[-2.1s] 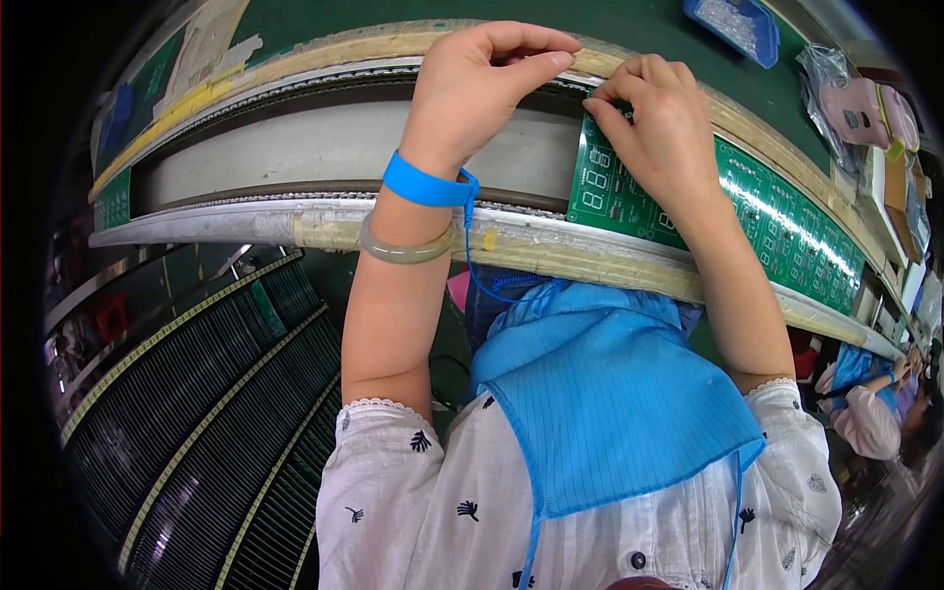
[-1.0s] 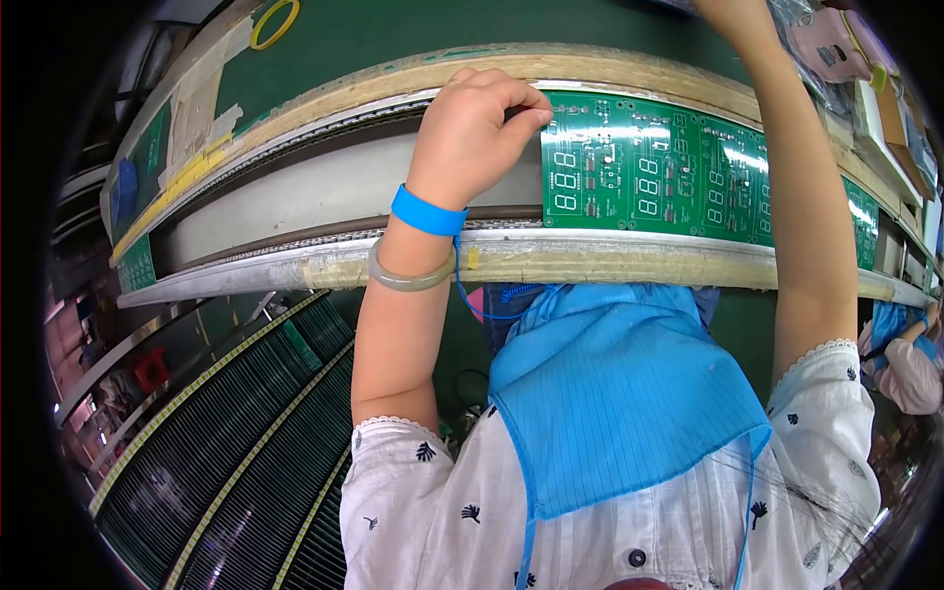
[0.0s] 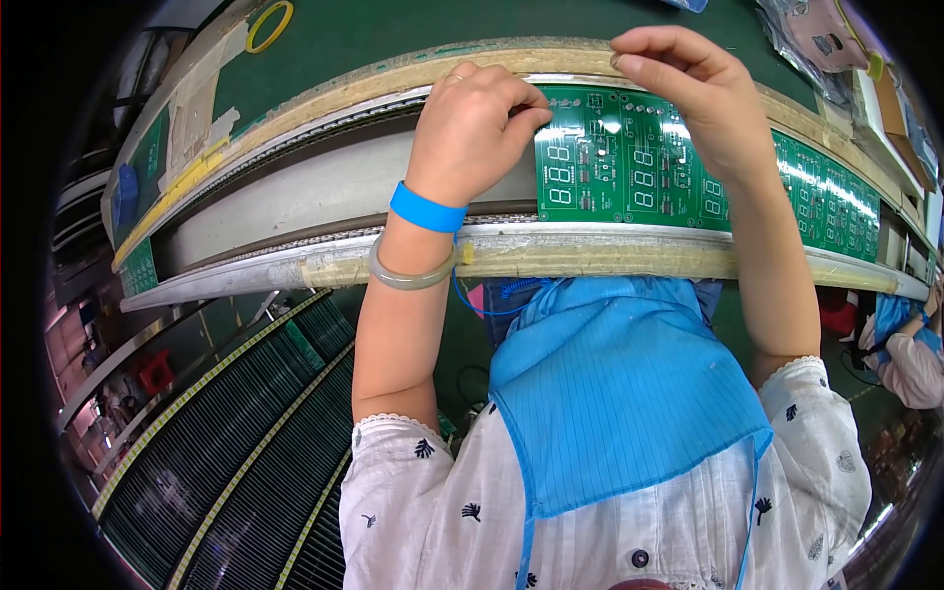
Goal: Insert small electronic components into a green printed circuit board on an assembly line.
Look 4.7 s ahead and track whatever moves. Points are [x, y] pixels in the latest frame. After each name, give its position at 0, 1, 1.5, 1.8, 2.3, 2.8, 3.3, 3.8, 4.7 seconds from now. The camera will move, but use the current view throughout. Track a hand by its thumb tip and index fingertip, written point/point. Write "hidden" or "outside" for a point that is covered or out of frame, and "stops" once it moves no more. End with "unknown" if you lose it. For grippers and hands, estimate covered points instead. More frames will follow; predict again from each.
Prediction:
small clear LED: [615, 60] [573, 115] [585, 102] [586, 106] [589, 103] [588, 103] [578, 117] hidden hidden
left hand: [538, 113]/[532, 105] [534, 110]/[531, 101] [534, 107]/[532, 99] [534, 105]/[533, 98] [535, 107]/[533, 98] [534, 107]/[532, 101] [539, 111]/[535, 103] [537, 106]/[535, 103] [526, 89]/[523, 85]
right hand: [634, 64]/[620, 44] [581, 122]/[569, 104] [597, 107]/[583, 87] [596, 113]/[584, 92] [605, 108]/[595, 92] [603, 110]/[594, 93] [585, 118]/[579, 105] [564, 127]/[570, 116] [545, 128]/[556, 118]

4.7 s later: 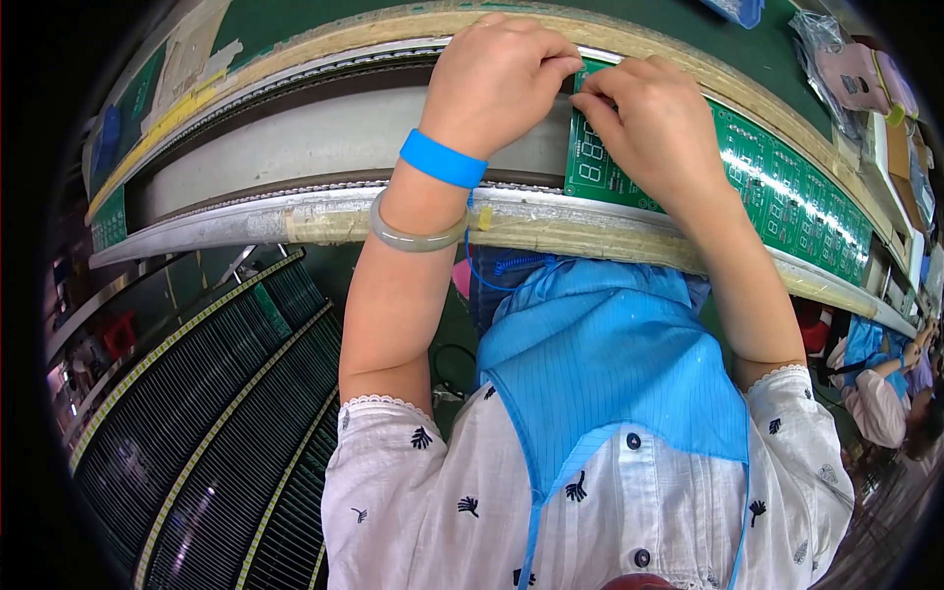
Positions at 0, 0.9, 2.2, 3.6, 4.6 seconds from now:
left hand: [573, 60]/[567, 55] [585, 26]/[579, 18] outside [592, 63]/[596, 45] [596, 84]/[604, 73]
right hand: [583, 102]/[595, 95] [694, 33]/[704, 23] [764, 13]/[748, 0] [652, 93]/[640, 77] [635, 114]/[621, 90]

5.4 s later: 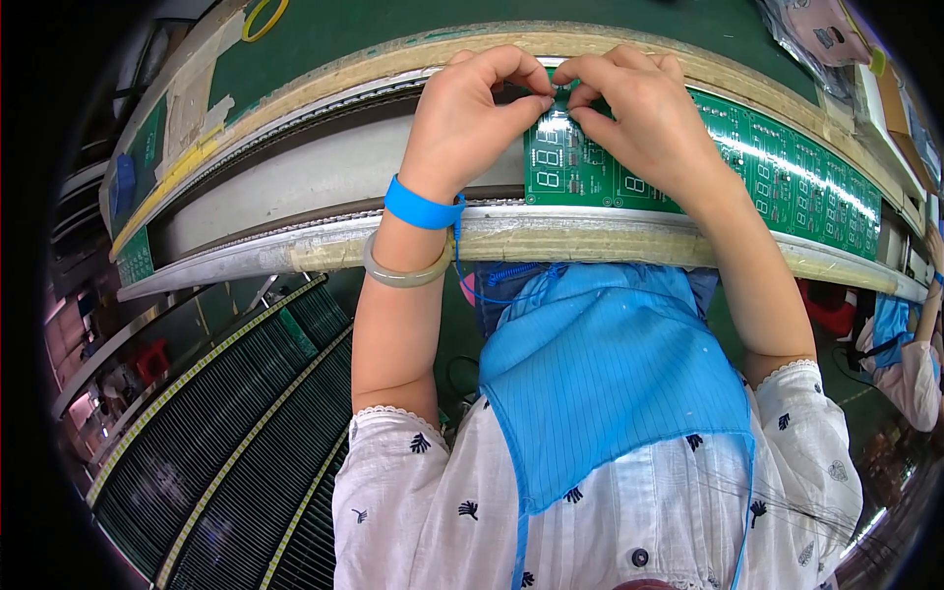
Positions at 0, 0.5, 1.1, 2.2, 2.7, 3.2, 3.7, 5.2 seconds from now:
green circuit board panel: [745, 159] [745, 159] [745, 159] [745, 159] [761, 165] [744, 166] [811, 194] hidden
green circuit board panel: [813, 189] [813, 189] [813, 189] [813, 189] [813, 189] [827, 201] [861, 216] hidden
green circuit board panel: [861, 214] [861, 214] [861, 214] [861, 214] [861, 214] [869, 225] [886, 234] hidden
left hand: [541, 103]/[540, 88] [539, 110]/[543, 98] [537, 114]/[546, 103] outside [582, 19]/[581, 8] [536, 138]/[536, 127] [512, 157]/[506, 149] [635, 112]/[642, 94]
right hand: [584, 111]/[562, 78] [597, 103]/[585, 67] [603, 94]/[596, 57] outside [772, 197]/[781, 184] [781, 227]/[786, 219] [838, 235]/[841, 227] [712, 129]/[699, 111]

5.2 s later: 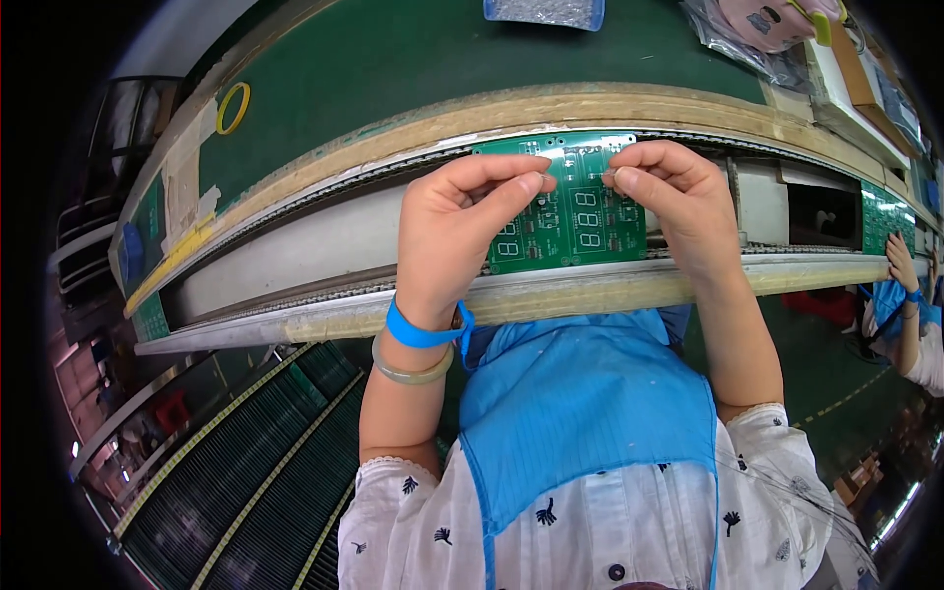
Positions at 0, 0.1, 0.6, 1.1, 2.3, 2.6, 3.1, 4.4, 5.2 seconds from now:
left hand: [533, 183]/[542, 160] [534, 181]/[541, 157] [532, 175]/[533, 161] [528, 182]/[528, 165] [535, 168]/[532, 157] [553, 163]/[551, 154] [553, 161]/[555, 159] [561, 157]/[559, 152] outside
right hand: [621, 175]/[609, 158] [619, 174]/[607, 157] [602, 184]/[600, 169] [592, 182]/[591, 171] [586, 183]/[588, 176] [613, 158]/[618, 148] unknown

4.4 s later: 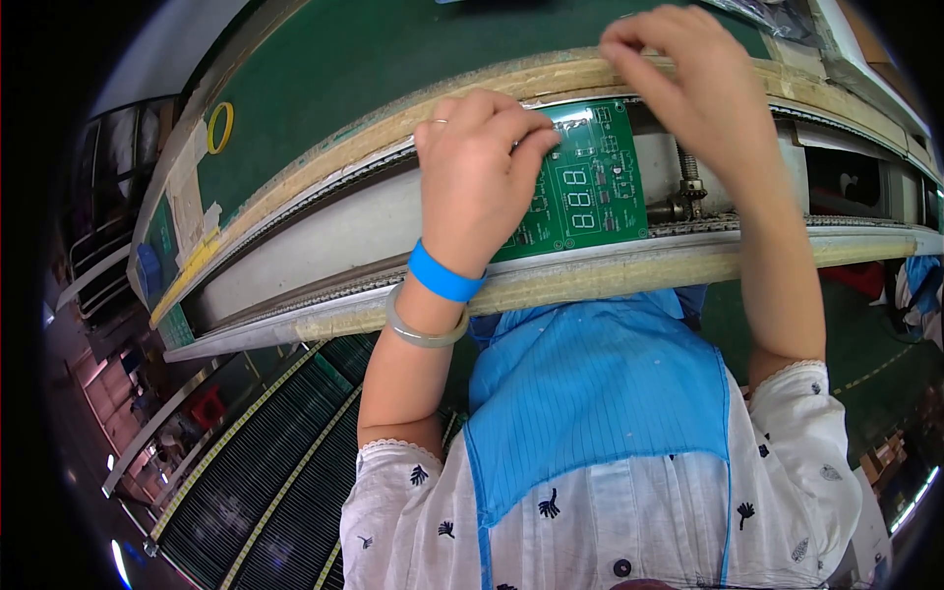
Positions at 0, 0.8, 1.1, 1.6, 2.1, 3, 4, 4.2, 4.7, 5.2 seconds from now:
left hand: [538, 135]/[535, 130] outside outside [510, 64]/[529, 49] [522, 116]/[531, 90] [519, 131]/[524, 104] [524, 133]/[528, 112] [526, 134]/[530, 111] [565, 141]/[570, 116] [567, 148]/[581, 128]
right hand: [613, 49]/[618, 43] outside outside [612, 59]/[592, 46] [613, 121]/[606, 109] [618, 145]/[612, 138] [618, 141]/[614, 134] [617, 145]/[612, 136] [622, 124]/[623, 112] [629, 121]/[630, 106]

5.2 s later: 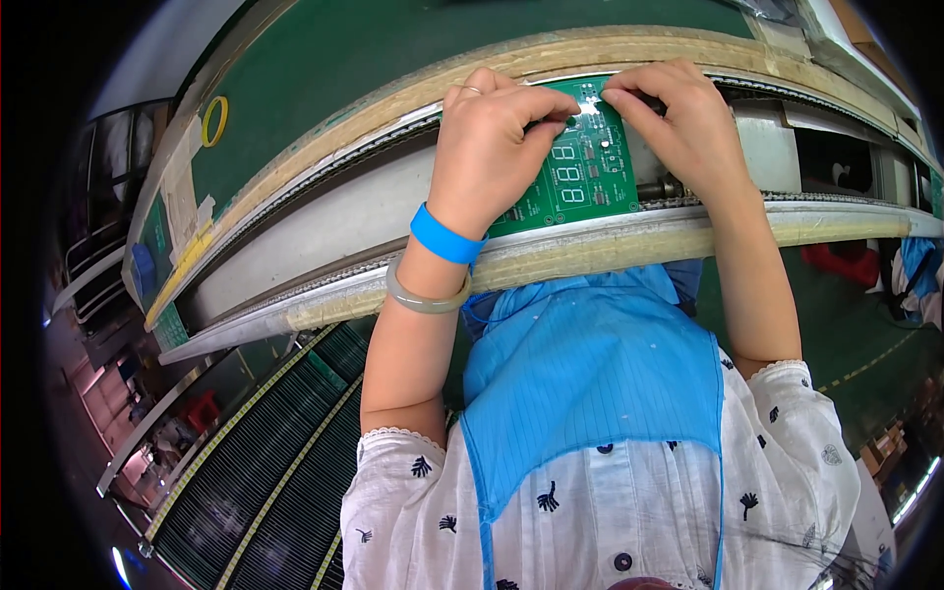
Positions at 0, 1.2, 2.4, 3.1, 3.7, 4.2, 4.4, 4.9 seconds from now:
green circuit board panel: [555, 162] [541, 146] [853, 152] [908, 176] [923, 191] hidden hidden hidden
left hand: [556, 126]/[569, 107] [382, 161]/[390, 150] [388, 193]/[398, 186] [396, 192]/[393, 186] [404, 187]/[388, 190] [414, 166]/[412, 152] [359, 319]/[361, 309] [431, 502]/[436, 493]
right hand: [616, 98]/[617, 85] [514, 268]/[497, 215] [815, 158]/[834, 174] [885, 159]/[898, 180] [909, 175]/[916, 195] [767, 82]/[759, 49] [620, 134]/[584, 103] [434, 298]/[419, 308]

